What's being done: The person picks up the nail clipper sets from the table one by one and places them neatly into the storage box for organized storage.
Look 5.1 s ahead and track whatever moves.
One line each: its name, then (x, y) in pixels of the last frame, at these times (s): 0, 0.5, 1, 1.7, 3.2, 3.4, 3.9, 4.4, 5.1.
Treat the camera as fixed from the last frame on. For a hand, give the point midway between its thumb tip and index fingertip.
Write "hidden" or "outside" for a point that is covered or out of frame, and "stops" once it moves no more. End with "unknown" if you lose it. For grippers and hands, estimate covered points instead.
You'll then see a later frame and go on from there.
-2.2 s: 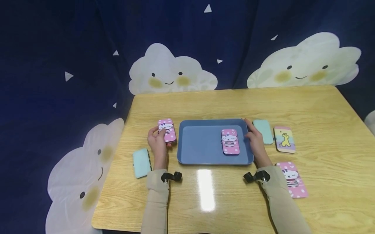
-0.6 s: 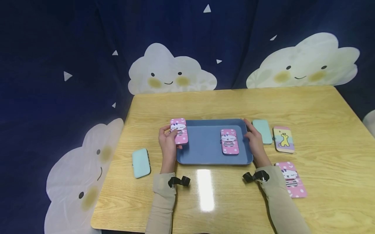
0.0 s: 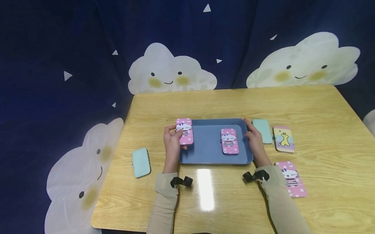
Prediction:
pink cartoon cat nail clipper case: (185, 131) (187, 132) (192, 133) (199, 135) (212, 140) stops
left hand: (181, 128) (184, 129) (188, 130) (196, 131) (210, 136) stops

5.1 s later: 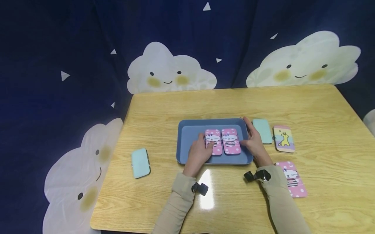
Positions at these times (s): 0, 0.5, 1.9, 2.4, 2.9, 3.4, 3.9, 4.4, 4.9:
left hand: (211, 138) (210, 138) (210, 137) (210, 137) (208, 137) (204, 135) (195, 134) (184, 132) (175, 135)

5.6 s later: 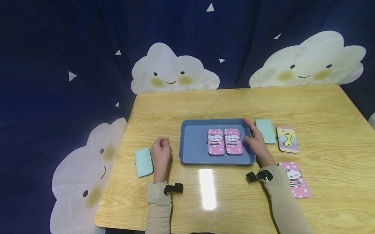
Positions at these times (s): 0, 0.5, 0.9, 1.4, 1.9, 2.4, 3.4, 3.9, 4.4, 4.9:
mint green nail clipper case: (144, 162) (144, 162) (144, 162) (144, 162) (144, 162) (144, 162) (146, 161) (146, 160) (146, 158) (150, 155)
left hand: (169, 140) (161, 141) (153, 141) (138, 148) (140, 151) (143, 154) (143, 154) (142, 152) (141, 150) (147, 146)

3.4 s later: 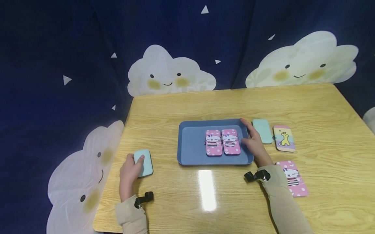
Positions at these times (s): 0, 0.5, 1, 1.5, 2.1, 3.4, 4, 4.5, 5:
mint green nail clipper case: (144, 163) (144, 162) (144, 161) (148, 158) (151, 155) (166, 147) (170, 144) (172, 142) (176, 141)
left hand: (141, 156) (140, 155) (139, 152) (144, 149) (149, 145) (164, 137) (167, 135) (170, 133) (173, 132)

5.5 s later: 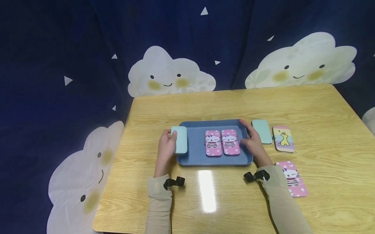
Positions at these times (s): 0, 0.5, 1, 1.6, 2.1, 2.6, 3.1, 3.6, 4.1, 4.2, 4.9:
mint green nail clipper case: (179, 140) (183, 139) (185, 138) (191, 139) (194, 140) (196, 141) stops
left hand: (177, 131) (181, 130) (183, 129) (189, 130) (191, 130) (193, 131) (193, 133) (193, 135) (192, 136) (192, 136) (206, 143)
right hand: (242, 131) (242, 130) (242, 131) (242, 131) (242, 130) (241, 132) (239, 134) (239, 134) stops

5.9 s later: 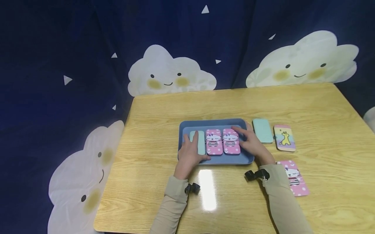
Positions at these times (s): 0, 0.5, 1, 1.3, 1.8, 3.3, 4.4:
left hand: (205, 144) (206, 143) (204, 143) (204, 143) (205, 143) (204, 143) (196, 139)
right hand: (238, 135) (238, 135) (237, 134) (238, 134) (239, 133) (239, 134) (246, 126)

